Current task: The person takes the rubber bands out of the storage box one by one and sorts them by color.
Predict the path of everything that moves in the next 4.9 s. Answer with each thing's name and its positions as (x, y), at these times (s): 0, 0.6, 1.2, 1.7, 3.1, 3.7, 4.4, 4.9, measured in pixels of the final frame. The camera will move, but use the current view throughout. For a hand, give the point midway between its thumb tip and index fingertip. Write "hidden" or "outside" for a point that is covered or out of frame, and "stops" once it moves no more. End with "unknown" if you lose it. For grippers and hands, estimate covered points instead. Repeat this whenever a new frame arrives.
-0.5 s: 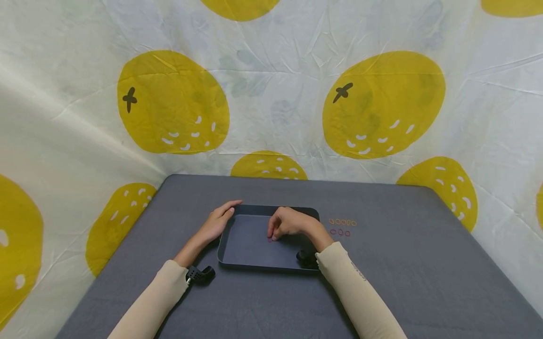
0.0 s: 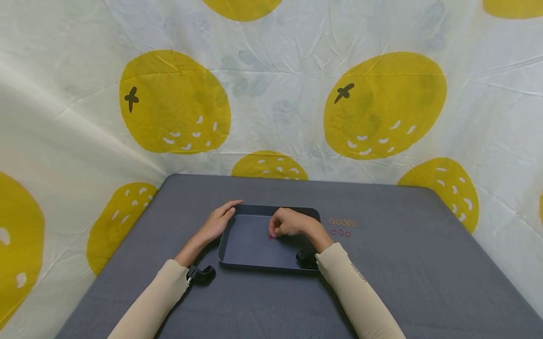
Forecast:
red rubber band: (271, 236) (273, 231) (280, 227) (292, 222) (352, 229) (356, 233) stops
right hand: (278, 237) (278, 231) (285, 228) (297, 222) (359, 228) (365, 233) stops

